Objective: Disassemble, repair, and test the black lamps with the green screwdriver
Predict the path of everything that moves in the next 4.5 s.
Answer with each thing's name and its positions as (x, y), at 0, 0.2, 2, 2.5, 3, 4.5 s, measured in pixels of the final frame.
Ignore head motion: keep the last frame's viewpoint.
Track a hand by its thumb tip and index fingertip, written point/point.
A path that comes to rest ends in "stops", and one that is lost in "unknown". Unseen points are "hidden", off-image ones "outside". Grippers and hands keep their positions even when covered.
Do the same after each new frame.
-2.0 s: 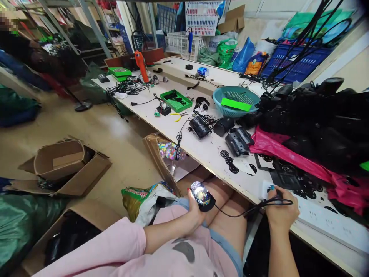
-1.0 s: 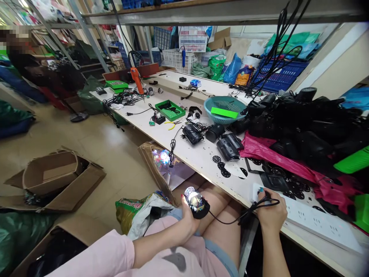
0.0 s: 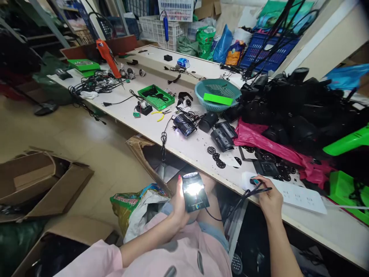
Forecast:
black lamp with open housing and power cord: (194, 192) (195, 189) (207, 189) (212, 190) (212, 191) (220, 199)
left hand: (182, 176)/(198, 179) (182, 173)/(199, 178) (199, 168)/(212, 174) (203, 176)/(201, 172) (219, 198)/(219, 181) (227, 218)/(227, 198)
right hand: (259, 182)/(254, 179) (274, 181)/(272, 176) (222, 198)/(217, 192) (227, 203)/(223, 195) (226, 204)/(222, 197) (234, 202)/(235, 203)

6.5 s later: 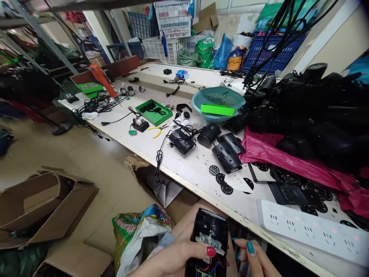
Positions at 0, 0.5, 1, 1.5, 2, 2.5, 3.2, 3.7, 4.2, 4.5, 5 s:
black lamp with open housing and power cord: (209, 243) (208, 239) (206, 237) (209, 242) (203, 231) (203, 232) (204, 232) (206, 234) (205, 232) (206, 231) (207, 234)
left hand: (213, 255)/(215, 229) (211, 252)/(216, 218) (213, 237)/(211, 225) (220, 257)/(217, 224) (207, 227)/(211, 223) (204, 229)/(218, 224) (206, 232)/(210, 225) (199, 214)/(210, 220) (198, 211)/(209, 220) (198, 212)/(211, 219) (207, 231)/(212, 218)

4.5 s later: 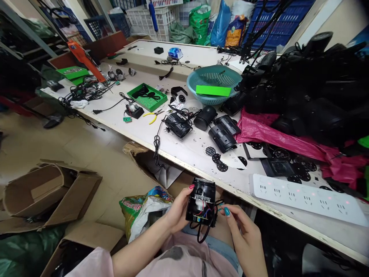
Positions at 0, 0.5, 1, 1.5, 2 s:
black lamp with open housing and power cord: (202, 202) (203, 204) (200, 192) (201, 195) (201, 198)
left hand: (195, 187)/(206, 192) (203, 201)/(208, 191) (203, 212)/(200, 183) (205, 213)/(201, 183) (205, 216)/(199, 182)
right hand: (225, 214)/(221, 210) (217, 208)/(216, 210) (215, 221)/(212, 224) (222, 223)/(218, 221) (210, 215)/(206, 213)

